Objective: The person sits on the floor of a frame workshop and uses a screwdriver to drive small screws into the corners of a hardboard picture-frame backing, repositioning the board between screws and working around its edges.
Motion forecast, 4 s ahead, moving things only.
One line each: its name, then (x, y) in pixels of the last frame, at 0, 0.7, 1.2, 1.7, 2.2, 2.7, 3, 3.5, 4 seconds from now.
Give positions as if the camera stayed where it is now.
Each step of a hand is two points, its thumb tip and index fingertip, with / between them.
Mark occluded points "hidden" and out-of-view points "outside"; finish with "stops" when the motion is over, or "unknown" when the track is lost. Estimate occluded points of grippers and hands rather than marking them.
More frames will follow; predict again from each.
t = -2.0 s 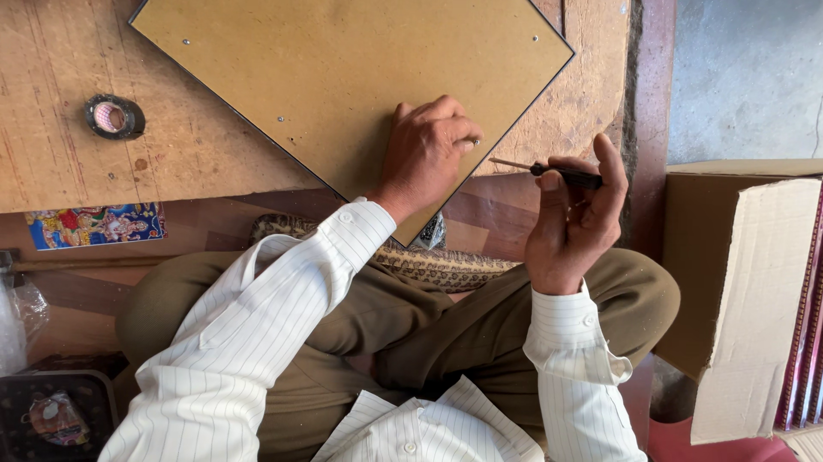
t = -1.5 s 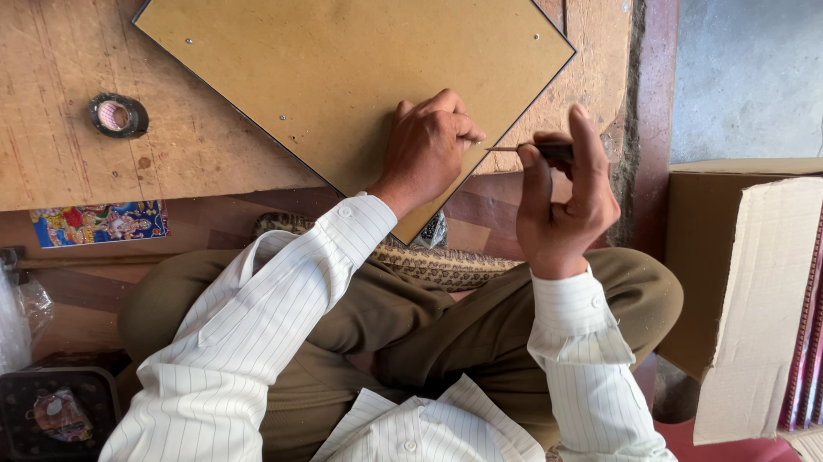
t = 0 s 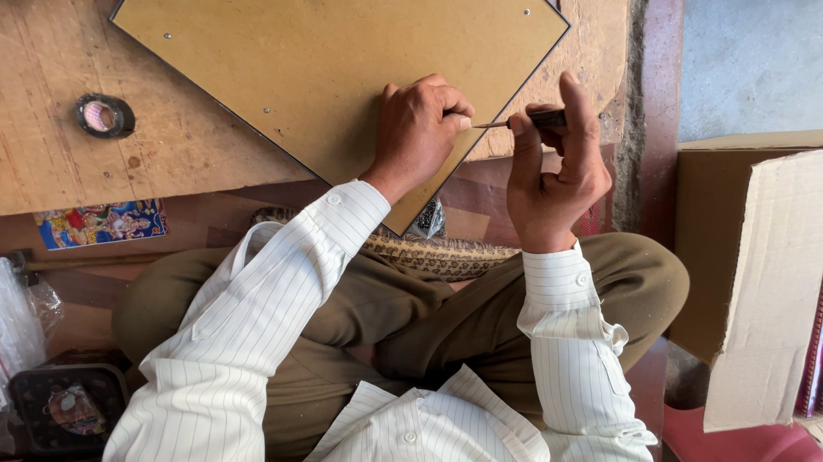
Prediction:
black-handled screwdriver: (532, 121) (521, 120) (516, 118) (517, 113) (519, 91) (514, 95) (499, 102) (503, 101) (507, 101)
left hand: (465, 118)/(466, 122) (463, 118)/(468, 125) (456, 118)/(467, 129) (478, 124)/(488, 117) (495, 117)/(497, 107) (496, 120)/(489, 112) stops
right hand: (520, 112)/(568, 75) (508, 113)/(553, 76) (505, 114)/(541, 70) (506, 104)/(537, 62) (501, 86)/(524, 68) (492, 85)/(522, 70) (507, 78)/(517, 61) (508, 79)/(527, 63) (493, 79)/(508, 66)

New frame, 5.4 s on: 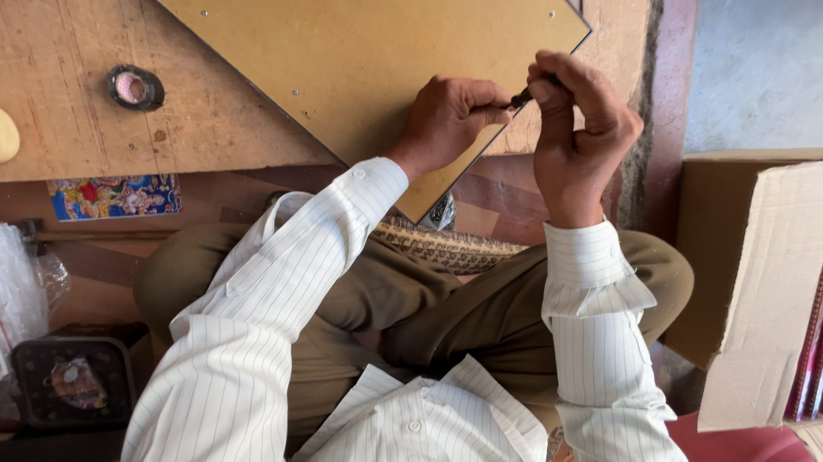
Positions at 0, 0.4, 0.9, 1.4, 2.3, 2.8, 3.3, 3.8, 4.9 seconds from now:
black-handled screwdriver: (527, 95) (530, 93) (535, 94) (533, 103) (527, 94) (533, 103) (598, 121) (589, 121) hidden
left hand: (509, 116)/(510, 104) (509, 115)/(511, 102) (509, 116)/(510, 105) (498, 93)/(507, 80) (519, 116)/(512, 108) (487, 106)/(491, 96) (475, 104)/(474, 113) (475, 101)/(485, 107) (480, 67)/(479, 68)
right hand: (537, 76)/(546, 60) (545, 77)/(552, 58) (540, 82)/(560, 65) (535, 78)/(561, 77) (526, 86)/(541, 42) (541, 92)/(582, 34) (621, 90)/(641, 45) (606, 85)/(625, 47) (501, 114)/(515, 123)

